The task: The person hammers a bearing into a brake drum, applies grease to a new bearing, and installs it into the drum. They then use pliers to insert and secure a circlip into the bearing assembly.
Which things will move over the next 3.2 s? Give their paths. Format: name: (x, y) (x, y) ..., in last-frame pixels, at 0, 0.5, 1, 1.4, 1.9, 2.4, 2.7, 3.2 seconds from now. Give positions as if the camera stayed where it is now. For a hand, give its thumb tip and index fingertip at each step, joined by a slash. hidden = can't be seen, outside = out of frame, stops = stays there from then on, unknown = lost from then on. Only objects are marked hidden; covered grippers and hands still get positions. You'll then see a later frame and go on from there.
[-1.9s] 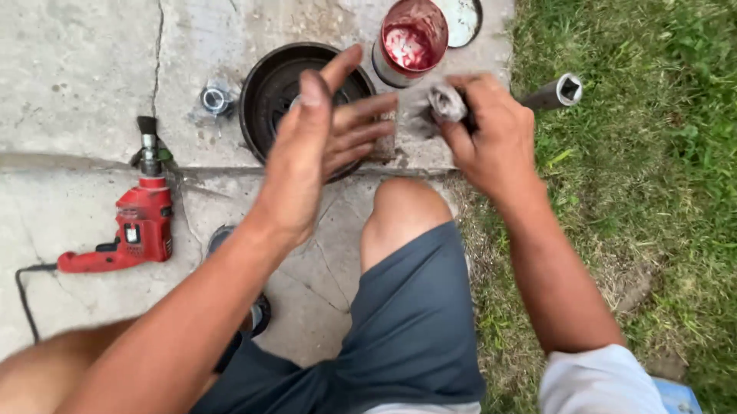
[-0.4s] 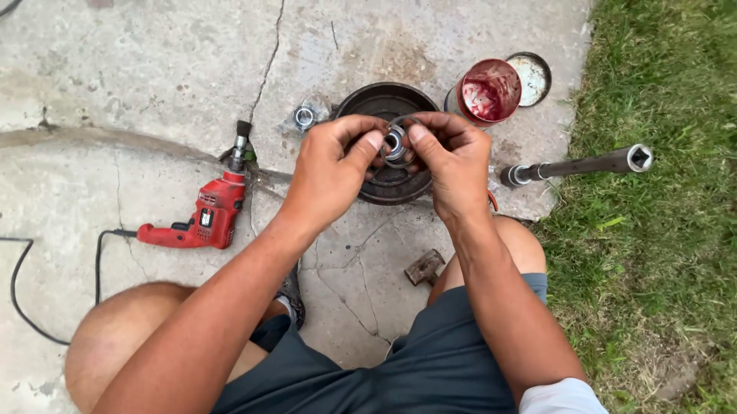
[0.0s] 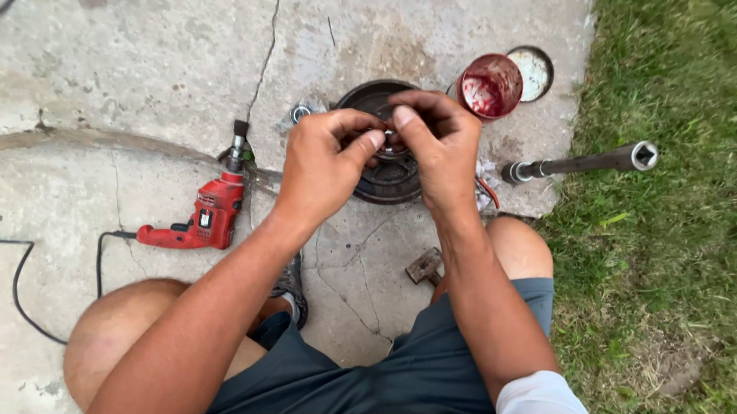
thin metal circlip: (394, 129) (365, 114) (350, 103) (364, 132) (393, 126) (373, 121) (367, 126) (361, 137)
left hand: (380, 135)/(385, 125) (346, 117)/(349, 107) (331, 113)/(333, 108) (352, 132)/(353, 138) (389, 171)/(389, 158) (360, 148)/(367, 138) (341, 125)/(341, 104) (347, 129)/(346, 123)
right hand: (398, 109)/(401, 100) (385, 114)/(383, 109) (349, 134)/(358, 124) (360, 124)/(361, 125) (383, 112)/(358, 111) (400, 109)/(391, 93) (387, 113)/(388, 98) (378, 120)/(372, 115)

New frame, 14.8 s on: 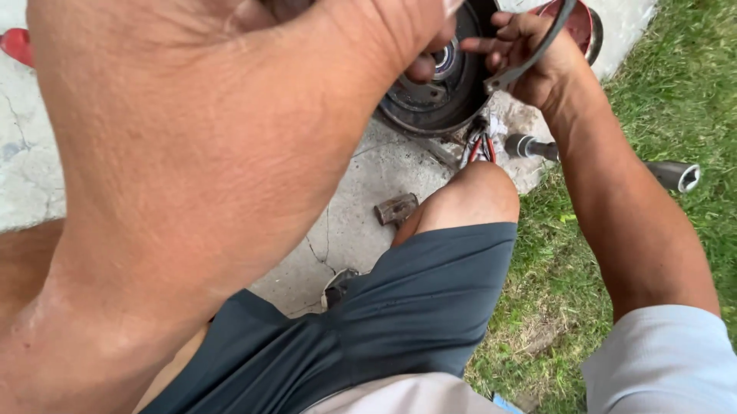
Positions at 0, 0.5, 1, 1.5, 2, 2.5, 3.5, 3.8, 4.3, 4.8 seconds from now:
round dark metal brake drum: (435, 67) (435, 67) (435, 67) (435, 67) (435, 67) (435, 67) (435, 67) (435, 67) (428, 62) (447, 42)
thin metal circlip: hidden hidden hidden (438, 155) (465, 182) (511, 184) (475, 154) (479, 149) hidden hidden
right hand: (500, 37)/(499, 17) (492, 79)/(484, 22) (471, 108)/(469, 78) (471, 177)/(471, 170) (500, 188)/(509, 179) (529, 197)/(536, 196) (486, 157)/(494, 158) (493, 157)/(495, 153) (525, 67)/(480, 85) (549, 67)/(498, 36)

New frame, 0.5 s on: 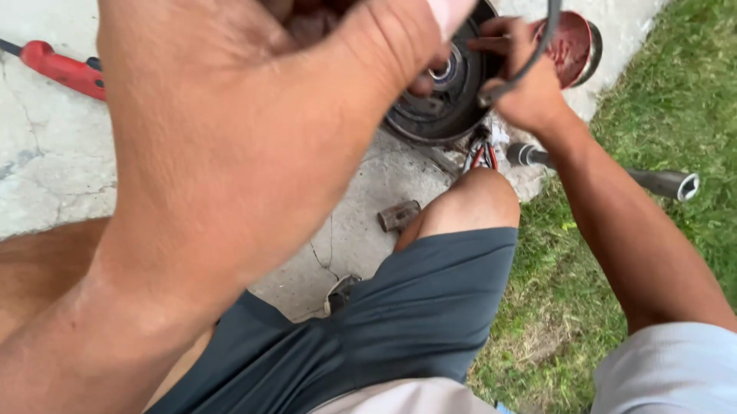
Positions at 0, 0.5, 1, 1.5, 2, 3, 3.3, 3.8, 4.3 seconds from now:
round dark metal brake drum: (438, 71) (438, 71) (438, 71) (438, 71) (438, 71) (438, 71) (438, 71) (433, 70) (453, 49)
thin metal circlip: hidden hidden (441, 163) (468, 190) (513, 190) (478, 160) (481, 155) hidden hidden
right hand: (494, 87)/(486, 31) (473, 116)/(472, 86) (473, 184)/(473, 178) (502, 195)/(510, 186) (531, 203)/(538, 202) (488, 162)/(496, 163) (495, 163)/(498, 159) (526, 75)/(482, 92) (550, 75)/(500, 45)

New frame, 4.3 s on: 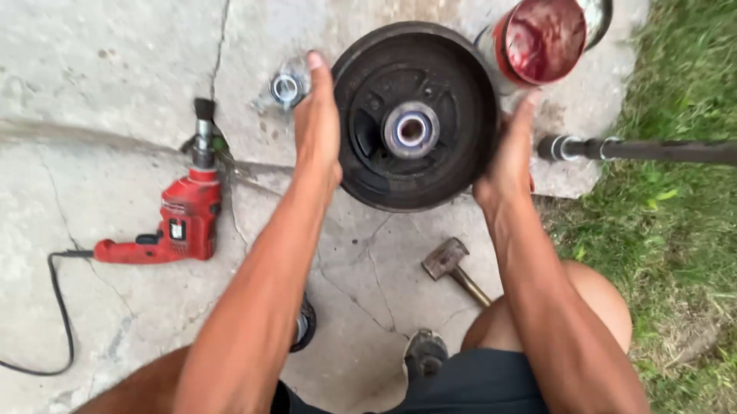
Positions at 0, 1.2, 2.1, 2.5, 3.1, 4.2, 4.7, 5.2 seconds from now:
round dark metal brake drum: (411, 117) (431, 152) (427, 127) stops
thin metal circlip: hidden hidden (529, 164) (526, 160) (523, 156) (467, 144) (457, 132) (397, 111)
left hand: (309, 50)/(346, 80) (369, 100)/(373, 81) (363, 73)/(369, 66) (359, 63)/(352, 54) (361, 108)/(346, 89) (456, 136)/(452, 124) (425, 137)/(424, 116) (378, 119)/(375, 105)
right hand: (535, 90)/(470, 73) (531, 109)/(503, 124) (523, 98)/(486, 98) (534, 145)/(538, 134) (527, 164)/(531, 147) (486, 145)/(486, 130) (488, 125)/(491, 116) (505, 196)/(531, 161)

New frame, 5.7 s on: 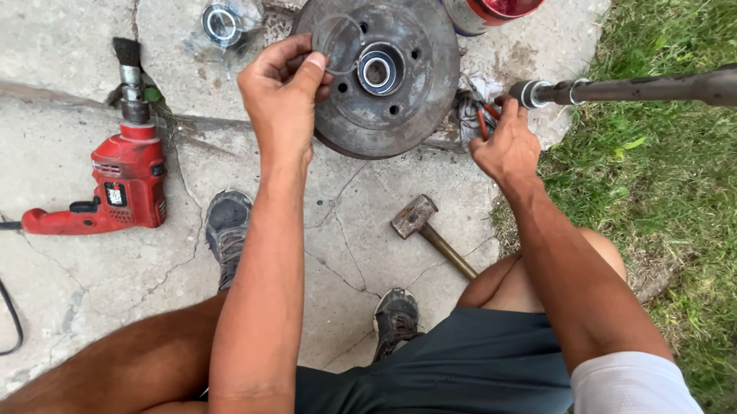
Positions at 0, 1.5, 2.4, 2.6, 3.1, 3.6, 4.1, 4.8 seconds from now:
thin metal circlip: (337, 45) (370, 61) (380, 70) (381, 68) (383, 71) (388, 67) (385, 66) (379, 72)
orange-handled circlip pliers: (483, 113) (415, 129) (406, 137) (406, 136) (403, 137) (403, 132) (395, 131) (386, 130)
left hand: (320, 57)/(314, 39) (356, 53)/(353, 59) (363, 61)/(359, 65) (365, 61)/(361, 65) (367, 62)/(364, 64) (371, 58)/(366, 69) (363, 60)/(378, 43) (361, 59)/(394, 56)
right hand: (486, 140)/(501, 106) (436, 150)/(403, 144) (434, 158)/(389, 158) (435, 160)/(388, 157) (432, 161)/(385, 160) (426, 149)/(389, 150) (419, 150)/(388, 145) (408, 144)/(397, 149)

